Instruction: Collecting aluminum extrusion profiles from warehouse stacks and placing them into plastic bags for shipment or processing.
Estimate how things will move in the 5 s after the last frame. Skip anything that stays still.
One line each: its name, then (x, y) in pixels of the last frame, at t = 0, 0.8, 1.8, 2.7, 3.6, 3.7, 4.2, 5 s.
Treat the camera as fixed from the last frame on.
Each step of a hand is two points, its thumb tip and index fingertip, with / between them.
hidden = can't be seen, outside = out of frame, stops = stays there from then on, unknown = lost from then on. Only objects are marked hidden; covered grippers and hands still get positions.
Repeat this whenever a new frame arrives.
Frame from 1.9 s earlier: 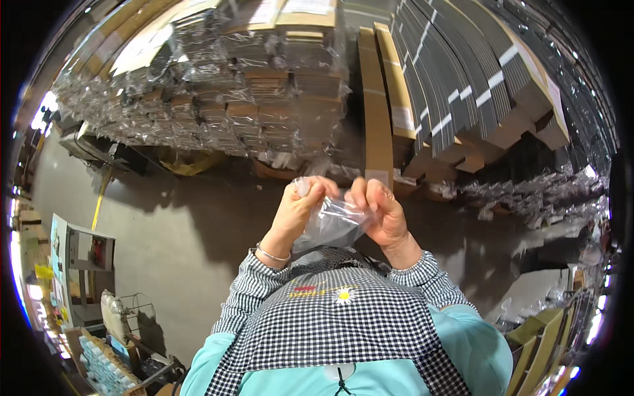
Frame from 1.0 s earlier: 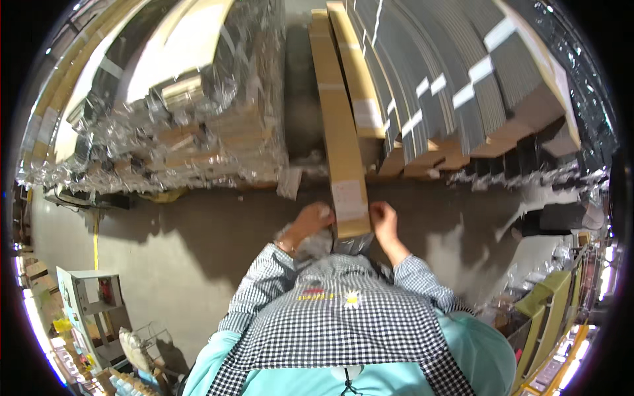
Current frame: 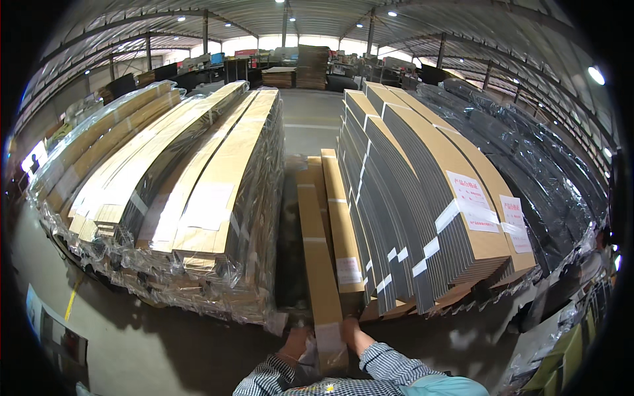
long tan-faced profile bundle: (318, 257) (328, 275) (312, 379) (235, 221) (161, 172) stops
long tan-faced profile bundle: (341, 218) (341, 218) (341, 218) (341, 218) (341, 218) (341, 218) (340, 245) (335, 288)
bunch of clear plastic bags: (307, 356) (299, 381) outside outside (213, 338) (222, 342) (238, 382) (278, 390)
left hand: (305, 336)/(310, 328) (298, 355)/(299, 345) outside/(248, 394) (175, 395)/outside (194, 318)/(192, 304) (195, 320)/(194, 307) (205, 347)/(204, 329) (264, 360)/(269, 359)
right hand: (339, 314)/(334, 315) (340, 341)/(336, 336) (320, 395)/(327, 364) (264, 89)/(259, 97) (341, 279)/(349, 267) (339, 280)/(351, 267) (337, 321)/(345, 301) (312, 372)/(308, 374)

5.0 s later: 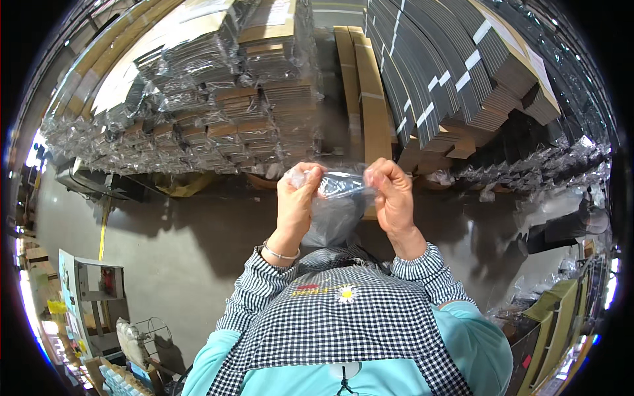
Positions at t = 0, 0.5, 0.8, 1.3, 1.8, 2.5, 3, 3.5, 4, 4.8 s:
long tan-faced profile bundle: (374, 119) (374, 119) (374, 119) (374, 119) (374, 119) (383, 66) (396, 164) (364, 182) (357, 177) (351, 37)
bunch of clear plastic bags: (335, 206) (355, 230) (359, 225) (347, 212) (345, 207) (354, 205) (317, 208) (303, 221) (284, 248) (218, 183)
left hand: (320, 170)/(324, 171) (349, 231)/(347, 229) (358, 221)/(361, 220) (359, 182)/(359, 179) (357, 184)/(358, 177) (359, 159)/(361, 153) (352, 192)/(347, 163) (329, 190)/(331, 166) (219, 174)/(221, 141) (188, 136)/(186, 110)
right hand: (374, 173)/(369, 179) (388, 238)/(386, 235) (402, 220)/(398, 220) (395, 187)/(395, 186) (395, 174)/(391, 175) (399, 154)/(395, 145) (391, 177)/(387, 172) (381, 183)/(381, 179) (355, 230)/(358, 197) outside

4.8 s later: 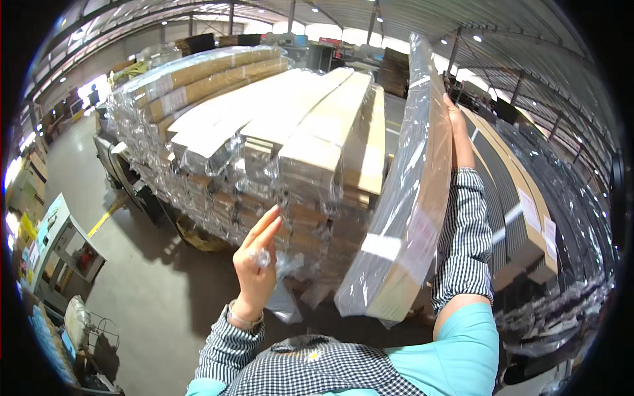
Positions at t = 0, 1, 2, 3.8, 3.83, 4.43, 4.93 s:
long tan-faced profile bundle: (411, 193) (346, 130) stops
bunch of clear plastic bags: (282, 292) (307, 279) (337, 331) (345, 359) (345, 360) (356, 352) (343, 346)
left hand: (269, 241)/(277, 220) (294, 260)/(296, 252) (332, 308)/(334, 301) (343, 360)/(342, 355) (340, 363)/(340, 360) (356, 346)/(361, 342) (356, 329)/(355, 329)
right hand: (440, 97)/(426, 102) (372, 272)/(384, 261) (371, 313)/(372, 307) (364, 369)/(362, 366) (366, 367)/(364, 364) (390, 351)/(388, 350) (383, 340)/(383, 338)

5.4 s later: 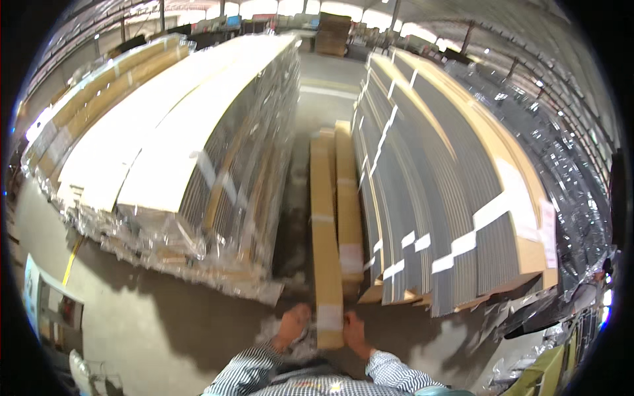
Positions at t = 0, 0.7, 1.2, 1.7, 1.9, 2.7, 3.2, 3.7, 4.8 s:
long tan-faced profile bundle: (324, 233) (313, 229) (313, 241) (332, 241) (333, 259) (305, 334) (255, 362) (231, 221) (137, 104)
bunch of clear plastic bags: (300, 346) (300, 332) (298, 347) (275, 345) (266, 348) (242, 370) outside outside (102, 310)
left hand: (307, 313)/(308, 310) (304, 303)/(305, 300) (305, 318)/(308, 312) (317, 309)/(321, 299) (311, 338)/(309, 321) (271, 353)/(269, 333) (197, 381)/(195, 372) (87, 358)/(75, 322) (83, 277)/(77, 252)
right hand: (342, 318)/(344, 316) (342, 301)/(343, 299) (338, 306)/(332, 305) (362, 292)/(352, 288) (349, 313)/(343, 304) (318, 330)/(320, 317) (276, 371)/(288, 340) (225, 359)/(229, 328) (219, 33)/(224, 37)

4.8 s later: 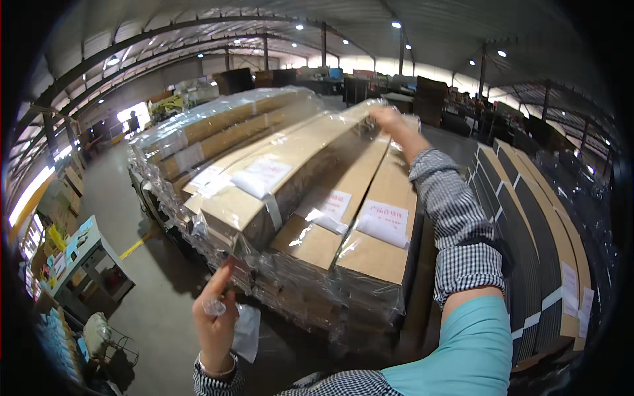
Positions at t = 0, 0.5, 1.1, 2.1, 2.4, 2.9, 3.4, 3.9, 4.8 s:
long tan-faced profile bundle: (439, 278) (439, 278) (441, 290) hidden hidden hidden (419, 307) stops
bunch of clear plastic bags: (244, 329) (292, 345) (242, 380) outside outside outside (281, 391) outside (355, 379)
single clear plastic bag: (313, 394) (313, 394) (313, 394) (313, 394) (315, 394) (301, 382) (296, 393) outside outside
left hand: (230, 297)/(229, 275) (279, 323)/(286, 320) (190, 357)/(186, 347) outside outside outside (279, 387)/(277, 378) (335, 382)/(338, 390) (376, 393)/(376, 392)
right hand: (366, 113)/(367, 116) (422, 321)/(433, 313) (424, 333)/(442, 319) (339, 395)/(340, 391) (338, 395)/(340, 391) (318, 384)/(319, 382) (305, 391)/(304, 391) outside outside

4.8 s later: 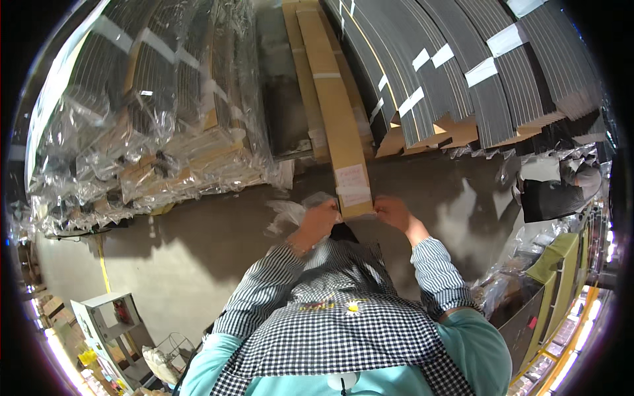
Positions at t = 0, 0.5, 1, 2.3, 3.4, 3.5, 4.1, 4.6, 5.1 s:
long tan-faced profile bundle: (333, 104) (333, 104) (333, 104) (321, 47) (334, 176) (339, 174) (198, 57) (111, 45) (153, 2)
bunch of clear plastic bags: (302, 215) (304, 213) (299, 205) (302, 245) outside outside (216, 336) (146, 377) (194, 248)
single clear plastic bag: (349, 220) (346, 206) (350, 195) (330, 223) outside outside (67, 206) (105, 48) (153, 2)
left hand: (336, 219)/(336, 217) (324, 195)/(320, 192) (324, 168)/(324, 167) (307, 217)/(305, 206) outside unknown
right hand: (378, 211)/(375, 207) (365, 184)/(365, 179) (369, 161)/(368, 159) (347, 200)/(342, 195) (307, 283)/(295, 253) (304, 284)/(289, 257) unknown

